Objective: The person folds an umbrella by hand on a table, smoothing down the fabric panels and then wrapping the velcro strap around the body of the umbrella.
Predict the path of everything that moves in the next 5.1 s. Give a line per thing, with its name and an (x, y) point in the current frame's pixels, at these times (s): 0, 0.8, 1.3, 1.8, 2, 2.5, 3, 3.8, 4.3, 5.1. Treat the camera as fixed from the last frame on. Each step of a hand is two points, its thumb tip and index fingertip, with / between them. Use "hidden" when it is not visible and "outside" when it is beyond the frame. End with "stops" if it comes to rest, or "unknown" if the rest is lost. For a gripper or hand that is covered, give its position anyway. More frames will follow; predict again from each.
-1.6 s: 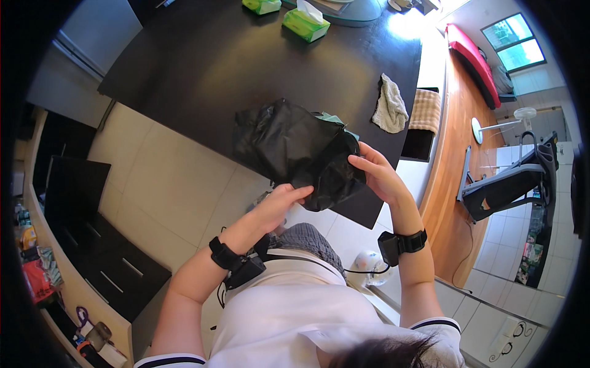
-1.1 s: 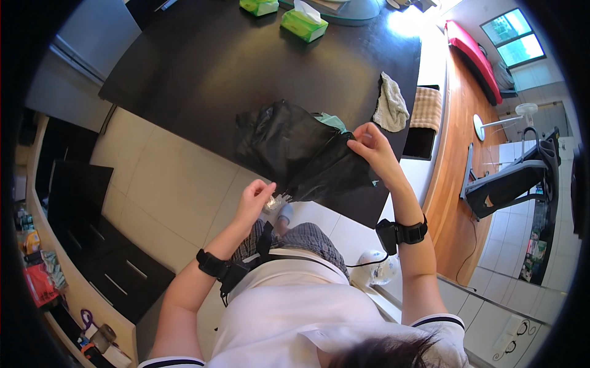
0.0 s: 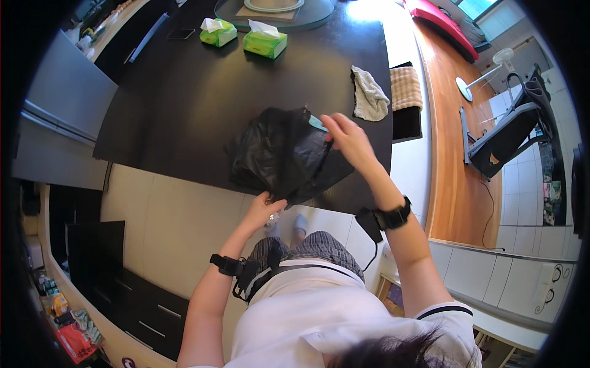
black folding umbrella with teal lining: (284, 156) (292, 144) (275, 159) (278, 161) (278, 163) (278, 161) (276, 161) (281, 162) stops
left hand: (285, 198)/(278, 199) (297, 192)/(300, 196) (292, 193)/(297, 196) (290, 198)/(285, 206) (283, 200)/(273, 204) (278, 187)/(277, 178) (283, 185)/(269, 172) (280, 187)/(278, 185) (267, 178)/(270, 182) (269, 180)/(273, 186)
right hand: (323, 119)/(327, 131) (298, 180)/(299, 179) (299, 143)/(316, 139) (306, 145)/(299, 142) (308, 148)/(319, 144) (305, 147)/(300, 142) (290, 151)/(287, 149) (284, 118)/(290, 126) (273, 113)/(279, 121) (274, 115)/(275, 122)

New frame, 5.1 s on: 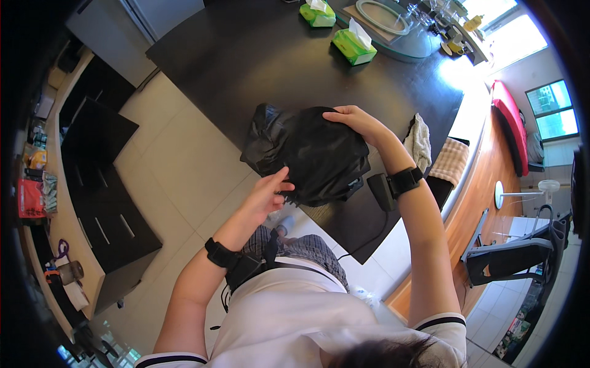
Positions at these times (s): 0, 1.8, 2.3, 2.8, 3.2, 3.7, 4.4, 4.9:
black folding umbrella with teal lining: (308, 155) (297, 154) (295, 153) (292, 151) (289, 152) (295, 155) (292, 158) (302, 159)
left hand: (284, 167)/(285, 175) (268, 167)/(272, 177) (269, 173)/(271, 172) (277, 188)/(275, 182) (281, 179)/(275, 166) (268, 174)/(270, 172) (256, 195)/(247, 192) (291, 200)/(279, 181)
right hand: (325, 112)/(322, 119) (312, 167)/(303, 167) (315, 131)/(297, 142) (329, 118)/(306, 143) (317, 132)/(307, 144) (304, 121)/(308, 131) (265, 99)/(276, 102) (359, 132)/(358, 132)

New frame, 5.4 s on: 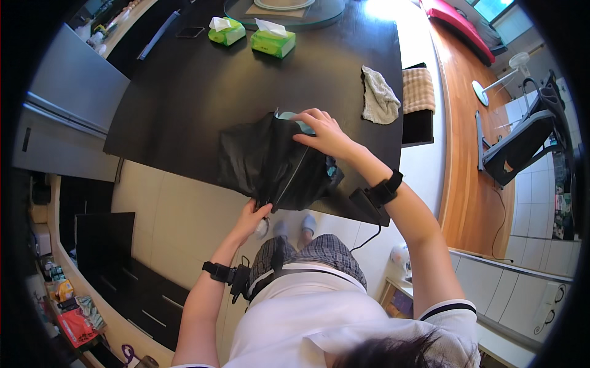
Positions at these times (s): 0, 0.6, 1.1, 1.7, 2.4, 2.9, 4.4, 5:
black folding umbrella with teal lining: (279, 164) (309, 166) (300, 176) (299, 176) (302, 175) (299, 172) (300, 174) (295, 175)
left hand: (270, 201)/(267, 202) (297, 204)/(295, 211) (294, 202)/(295, 209) (278, 202)/(272, 200) (286, 175)/(298, 173) (279, 181)/(283, 179) (286, 186)/(282, 190) (253, 172)/(254, 173)
right hand: (296, 139)/(296, 118) (318, 146)/(309, 117) (301, 138)/(298, 139) (297, 135)/(297, 148) (308, 136)/(302, 151) (337, 151)/(331, 157) (294, 109)/(306, 121) (301, 104)/(310, 117)

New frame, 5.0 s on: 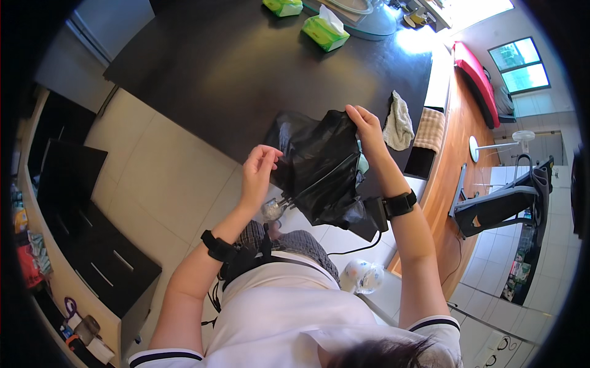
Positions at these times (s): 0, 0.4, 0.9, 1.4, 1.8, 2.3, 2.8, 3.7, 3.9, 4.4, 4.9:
left hand: (277, 151)/(278, 152) (290, 155)/(292, 147) (282, 147)/(280, 143) (279, 148)/(283, 140) (279, 147)/(287, 132) (279, 165)/(297, 151) (276, 160)/(282, 151) (280, 139)/(273, 147) (260, 142)/(257, 142) (294, 209)/(294, 208) (312, 213)/(311, 201)
right hand: (348, 105)/(351, 120) (353, 107)/(349, 118) (343, 106)/(338, 117) (333, 106)/(342, 119) (304, 165)/(310, 159) (291, 197)/(294, 193) (323, 109)/(326, 117) (311, 106)/(312, 102) (359, 121)/(358, 121) (350, 203)/(356, 203) (364, 204)/(355, 207)

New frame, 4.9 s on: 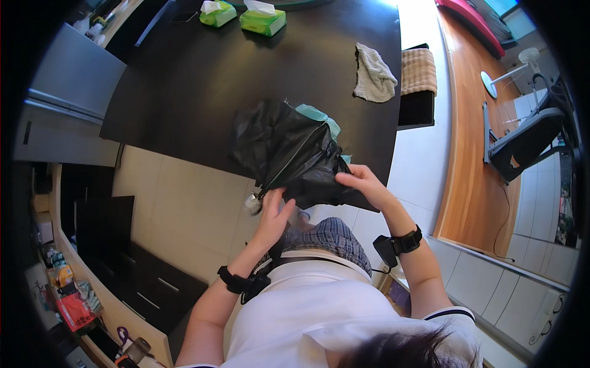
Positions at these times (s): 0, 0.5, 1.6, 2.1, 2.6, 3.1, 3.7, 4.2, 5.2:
black folding umbrella with teal lining: (291, 155) (293, 155) (294, 155) (293, 156) (294, 157) (294, 158) (303, 126) (288, 139) (280, 149)
left hand: (290, 197)/(290, 185) (289, 189)/(292, 193) (274, 177)/(279, 186) (293, 196)/(289, 195) (271, 205)/(262, 199) (268, 193)/(255, 179) (264, 174)/(261, 177) (271, 177)/(270, 185) (268, 161)/(266, 154)
right hand: (339, 172)/(334, 178) (345, 169)/(343, 177) (349, 189)/(357, 188) (347, 175)/(341, 172) (370, 163)/(371, 170) (367, 180)/(368, 183) (412, 151)/(409, 152) (393, 125)/(393, 124) (295, 117)/(306, 116)

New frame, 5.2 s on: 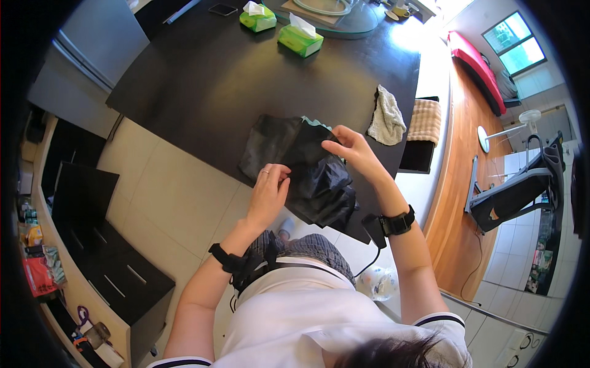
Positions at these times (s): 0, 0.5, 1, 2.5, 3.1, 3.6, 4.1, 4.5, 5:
black folding umbrella with teal lining: (302, 169) (302, 167) (294, 166) (291, 163) (289, 159) (292, 163) (292, 166) (291, 166) (288, 163)
left hand: (288, 178)/(287, 170) (282, 175)/(283, 172) (271, 169)/(272, 165) (244, 150)/(245, 157) (241, 134)/(234, 138) (261, 149)/(257, 150) (276, 175)/(272, 167) (267, 176)/(260, 166) (270, 167)/(263, 161)
right hand: (325, 144)/(332, 145) (312, 125)/(302, 132) (293, 134)/(291, 141) (295, 89)/(294, 95) (263, 92)/(262, 81) (326, 146)/(330, 152) (316, 140)/(322, 133) (299, 138)/(306, 136) (299, 131)/(287, 138)

